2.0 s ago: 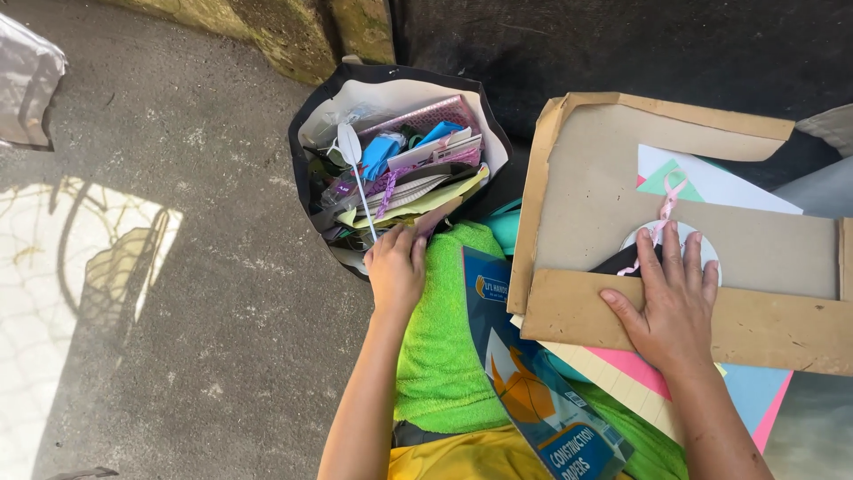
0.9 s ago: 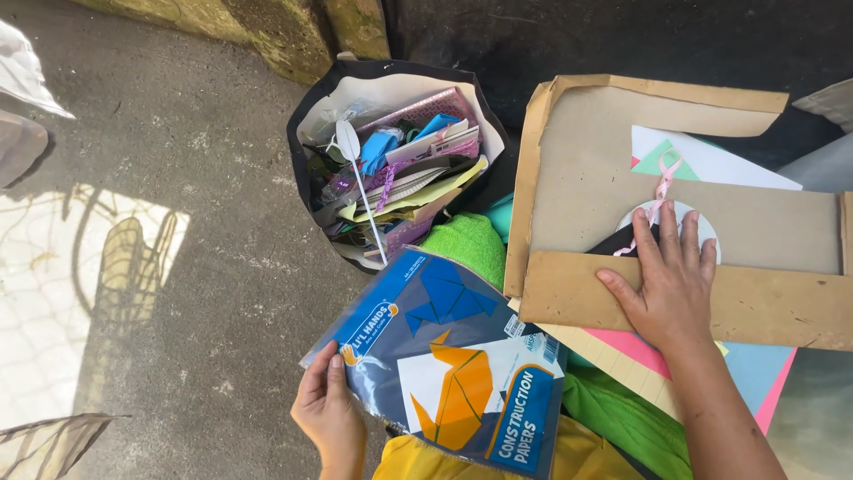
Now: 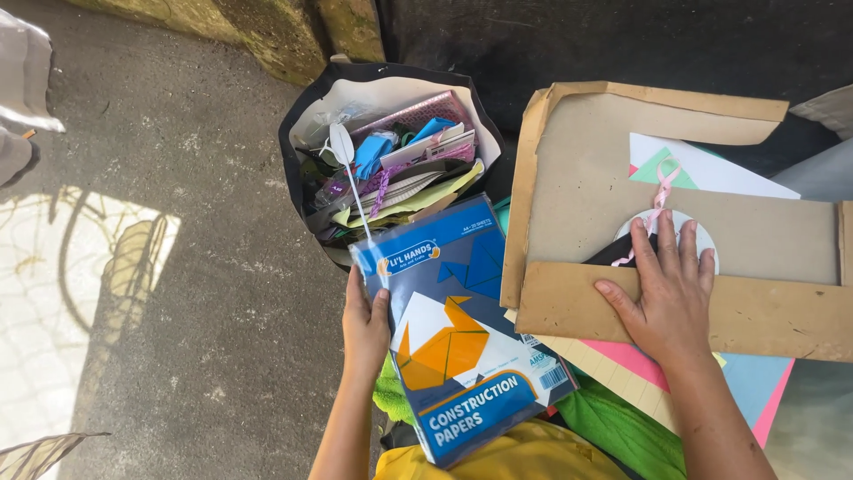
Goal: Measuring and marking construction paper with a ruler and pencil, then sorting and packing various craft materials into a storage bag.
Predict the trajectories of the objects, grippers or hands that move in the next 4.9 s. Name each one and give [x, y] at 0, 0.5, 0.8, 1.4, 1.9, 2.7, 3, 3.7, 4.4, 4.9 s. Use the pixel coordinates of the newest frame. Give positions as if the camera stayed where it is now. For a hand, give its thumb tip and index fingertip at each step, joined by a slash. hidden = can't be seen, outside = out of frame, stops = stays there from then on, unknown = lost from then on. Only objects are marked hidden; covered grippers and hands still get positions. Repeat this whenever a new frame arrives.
blue construction paper pack: [457, 329] [448, 322] [448, 293] stops
left hand: [382, 293]/[353, 267] [373, 277]/[343, 261] [388, 183]/[374, 164] [504, 207]/[482, 170] [505, 208]/[487, 178] [490, 187]/[478, 173] [450, 171]/[451, 163] [385, 200]/[383, 156] [394, 187]/[392, 183] [407, 230]/[408, 219]

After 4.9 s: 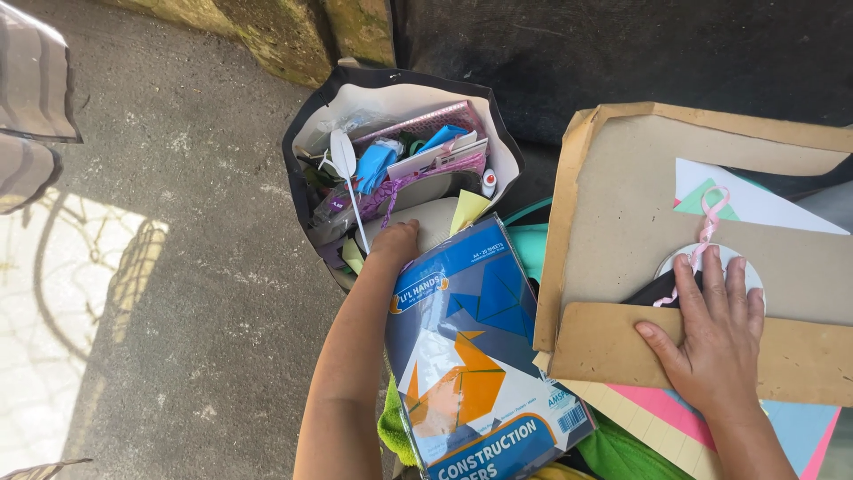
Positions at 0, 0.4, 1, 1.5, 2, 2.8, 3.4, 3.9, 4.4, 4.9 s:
left hand: [410, 247]/[411, 234] [423, 254]/[414, 234] [424, 222]/[416, 214] [411, 215]/[407, 200] [404, 217]/[402, 196] [389, 208]/[399, 196] [392, 213]/[394, 212] [405, 238]/[407, 232] [411, 195]/[404, 195] [410, 209]/[406, 199]

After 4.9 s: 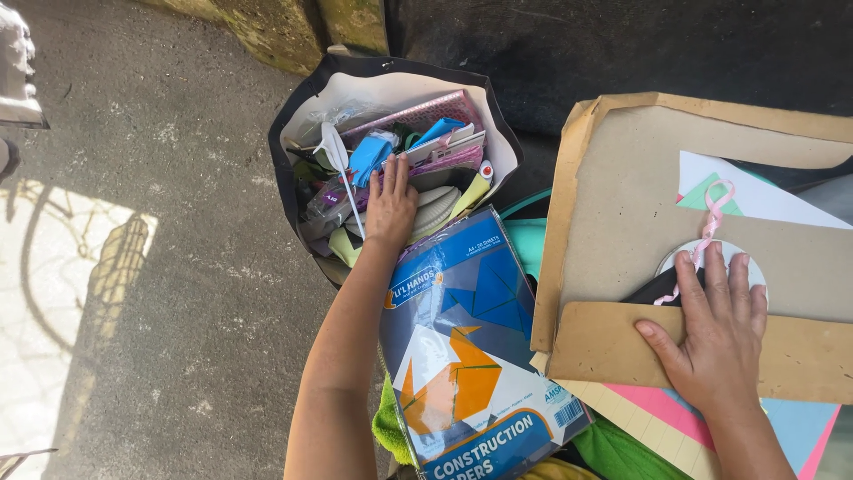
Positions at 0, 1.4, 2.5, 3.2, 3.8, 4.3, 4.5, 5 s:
silver foil paper plate: [437, 179] [422, 192] [402, 141] [407, 100] [612, 231] [674, 316] stops
left hand: [409, 201]/[405, 191] [408, 213]/[408, 205] [342, 130]/[347, 128] [324, 138]/[333, 138] [544, 209]/[549, 169] [638, 285]/[641, 238] [555, 225]/[556, 195] [428, 222]/[424, 208]
right hand: [638, 324]/[683, 258] [642, 322]/[688, 258] [639, 321]/[681, 257] [622, 318]/[679, 250] [852, 376]/[818, 262] [640, 340]/[689, 263] [620, 336]/[658, 267] [619, 332]/[655, 266]

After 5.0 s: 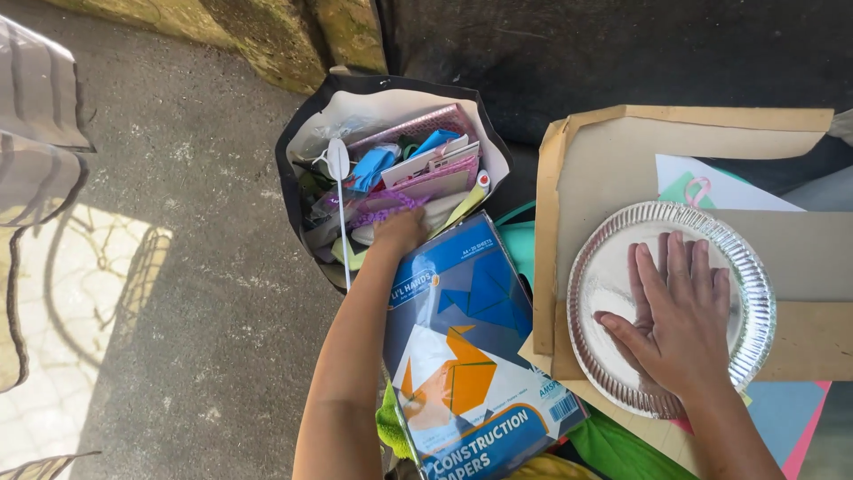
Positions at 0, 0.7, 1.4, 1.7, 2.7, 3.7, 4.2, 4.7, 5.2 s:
white glue bottle with orange cap: [482, 180] [482, 180] [482, 180] [482, 180] [482, 180] [476, 185] [455, 131] [664, 229] [673, 337]
left hand: [428, 227]/[423, 215] [450, 188]/[445, 175] [498, 230]/[476, 197] [502, 229]/[485, 216] [475, 200]/[467, 193] [469, 188]/[479, 183] [431, 123]/[443, 106] [664, 172]/[648, 174] [708, 319]/[702, 299]
right hand: [611, 319]/[641, 254] [608, 316]/[637, 252] [607, 316]/[639, 252] [609, 316]/[640, 253] [604, 314]/[636, 248] [596, 314]/[628, 245] [590, 314]/[629, 243] [598, 347]/[657, 273] [643, 343]/[694, 291]

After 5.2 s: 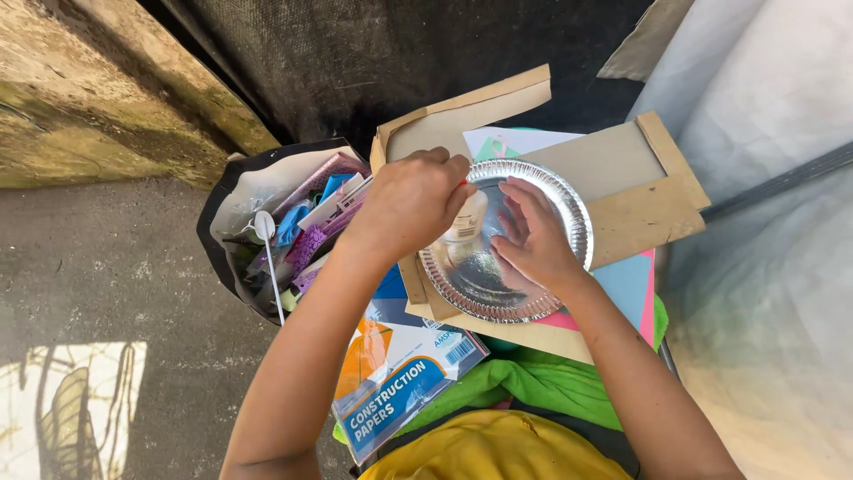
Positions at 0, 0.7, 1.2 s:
silver foil paper plate: [504, 241] [489, 228] [448, 245]
white glue bottle with orange cap: [464, 213] [438, 181] [426, 203]
left hand: [464, 187]/[460, 178] [459, 200]/[447, 163] [451, 223]/[438, 181]
right hand: [493, 244]/[499, 189] [554, 209]/[559, 174] [514, 211]/[517, 180]

